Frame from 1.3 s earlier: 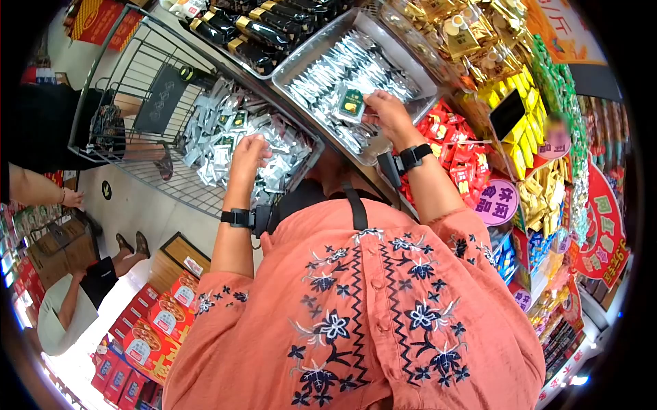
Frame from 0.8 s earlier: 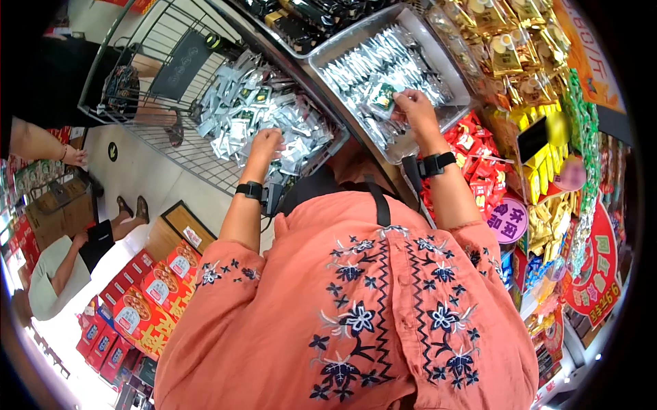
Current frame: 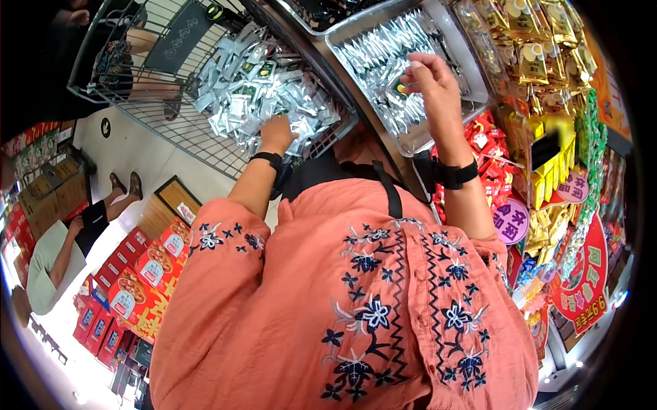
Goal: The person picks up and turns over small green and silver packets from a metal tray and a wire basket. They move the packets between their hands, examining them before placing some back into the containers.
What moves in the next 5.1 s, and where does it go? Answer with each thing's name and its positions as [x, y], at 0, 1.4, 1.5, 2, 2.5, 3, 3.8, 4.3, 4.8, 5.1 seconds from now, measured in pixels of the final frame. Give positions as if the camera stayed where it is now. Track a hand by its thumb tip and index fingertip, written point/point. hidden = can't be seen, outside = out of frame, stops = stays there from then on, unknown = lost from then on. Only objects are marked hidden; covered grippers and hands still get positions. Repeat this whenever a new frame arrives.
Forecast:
green and silver packet: hidden [362, 103] [372, 105] [386, 108] [412, 96] [442, 82] [408, 86] [411, 94] [421, 89] hidden
left hand: [296, 135]/[283, 122] [366, 129]/[358, 114] [362, 125]/[353, 108] [369, 109]/[363, 102] [395, 84]/[390, 79] [441, 65]/[427, 57] [413, 86]/[386, 65] [421, 93]/[390, 69] [421, 91]/[417, 52] [405, 97]/[414, 60]
right hand: [416, 64]/[410, 59] [373, 96]/[362, 100] [385, 97]/[375, 100] [400, 107]/[390, 99] [432, 104]/[424, 92] [453, 88]/[446, 84] [415, 91]/[414, 95] [419, 94]/[416, 98] [423, 95]/[419, 93] [422, 93]/[418, 89]

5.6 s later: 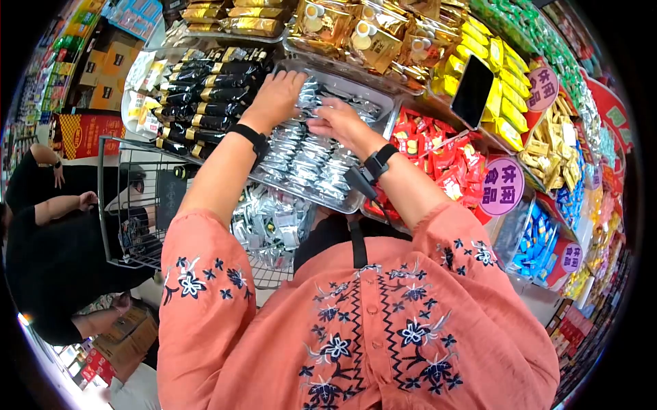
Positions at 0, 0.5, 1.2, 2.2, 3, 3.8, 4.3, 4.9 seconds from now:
left hand: [294, 106]/[305, 77] [294, 89]/[308, 66] [302, 97]/[284, 93] [303, 92]/[279, 84] [299, 93]/[285, 94] [299, 96]/[285, 96] [299, 94]/[279, 96] [299, 97]/[279, 100]
right hand: [317, 110]/[321, 103] [309, 98]/[317, 92] [309, 94]/[310, 93] [310, 91]/[312, 86] [307, 97]/[307, 97] [313, 97]/[313, 94] stops

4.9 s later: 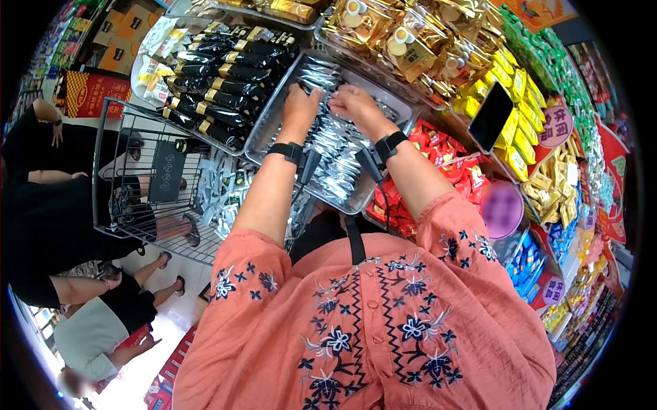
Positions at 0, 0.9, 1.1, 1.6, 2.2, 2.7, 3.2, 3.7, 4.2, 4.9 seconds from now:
green and silver packet: hidden hidden hidden hidden [235, 206] [273, 194] [281, 181] [284, 171] [314, 150] [310, 156]
left hand: [320, 89]/[299, 88] [250, 205]/[248, 206] [268, 209]/[261, 207] [280, 209]/[269, 206] [237, 216]/[225, 215] [251, 215]/[238, 203] [268, 201]/[267, 199] [275, 193]/[276, 194] [266, 210]/[263, 213] [290, 231]/[270, 222]
right hand: [335, 92]/[335, 90] [306, 135]/[300, 139] [300, 145]/[295, 149] [288, 172]/[284, 173] [256, 211]/[252, 196] [281, 194]/[270, 193] [299, 182]/[289, 172] [298, 174]/[297, 175] [319, 147]/[324, 146] [320, 153]/[321, 153]

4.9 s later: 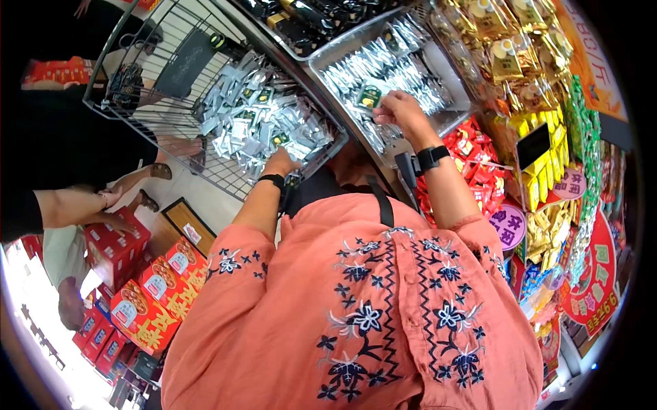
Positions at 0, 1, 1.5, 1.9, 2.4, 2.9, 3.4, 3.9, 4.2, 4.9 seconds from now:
green and silver packet: hidden [292, 94] [374, 90] [381, 87] [397, 88] [370, 96] stops
left hand: [300, 167]/[280, 152] [294, 98]/[293, 93] [363, 106]/[353, 88] [367, 98]/[362, 91] [316, 91]/[313, 88] [292, 134]/[291, 136] [276, 141]/[277, 146] [259, 134]/[254, 131] [273, 134]/[261, 128] [271, 137]/[261, 135]
right hand: [383, 97]/[381, 99] [352, 101]/[338, 97] [383, 94]/[366, 83] [394, 89]/[379, 82] [406, 87]/[406, 94] [381, 95]/[381, 99] [380, 94]/[383, 96] [381, 78]/[375, 79] [334, 98]/[329, 101] [317, 125]/[314, 128]

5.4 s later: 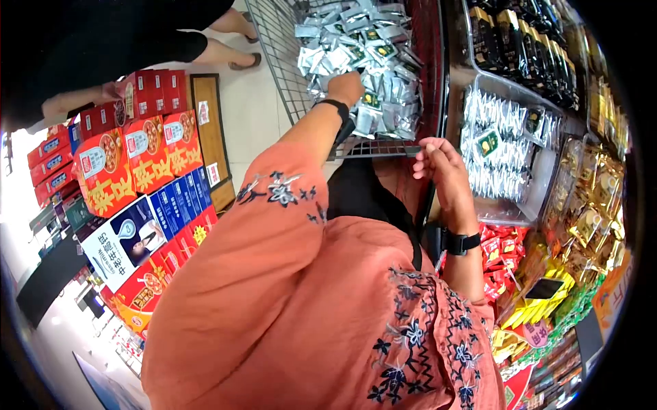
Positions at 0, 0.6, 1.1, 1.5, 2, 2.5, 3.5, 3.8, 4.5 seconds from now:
green and silver packet: hidden [406, 94] [468, 139] [447, 133] [458, 135] [464, 131] [470, 130] [479, 144] [501, 149]
left hand: [361, 86]/[354, 82] [400, 90]/[394, 75] [468, 139]/[458, 123] [440, 120]/[435, 116] [454, 117]/[447, 117] [459, 116]/[451, 116] [464, 109]/[462, 116] [487, 126]/[480, 130] [506, 141]/[512, 122]
right hand: [431, 145]/[423, 143] [458, 139]/[444, 126] [484, 152]/[479, 140] [464, 142]/[458, 131] [477, 145]/[471, 135] [482, 144]/[477, 133] [493, 149]/[484, 132] [501, 155]/[494, 146] [503, 162]/[499, 163]

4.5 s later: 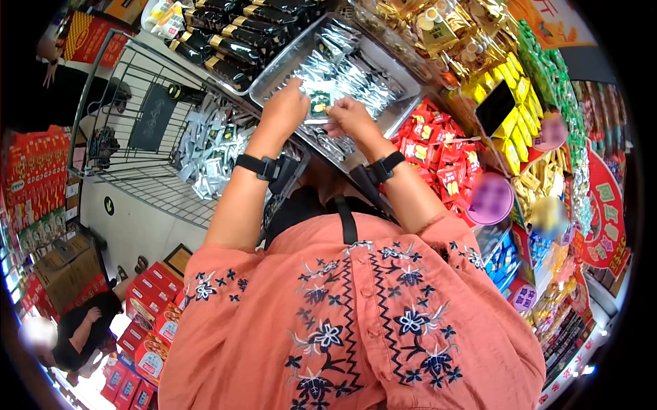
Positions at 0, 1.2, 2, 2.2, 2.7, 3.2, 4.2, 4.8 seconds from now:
green and silver packet: hidden hidden [239, 170] [254, 161] [267, 152] [285, 148] [316, 110] [316, 112]
left hand: [307, 97]/[298, 82] [261, 185]/[257, 171] [231, 178]/[226, 173] [254, 187]/[251, 179] [262, 175]/[262, 170] [267, 135]/[268, 131] [241, 155]/[242, 154] [240, 174]/[237, 172]
right hand: [326, 107]/[329, 110] [268, 150]/[271, 152] [257, 145]/[257, 159] [261, 145]/[260, 152] [276, 142]/[269, 137] [298, 140]/[296, 138] [327, 110]/[331, 114] [338, 107]/[340, 112]

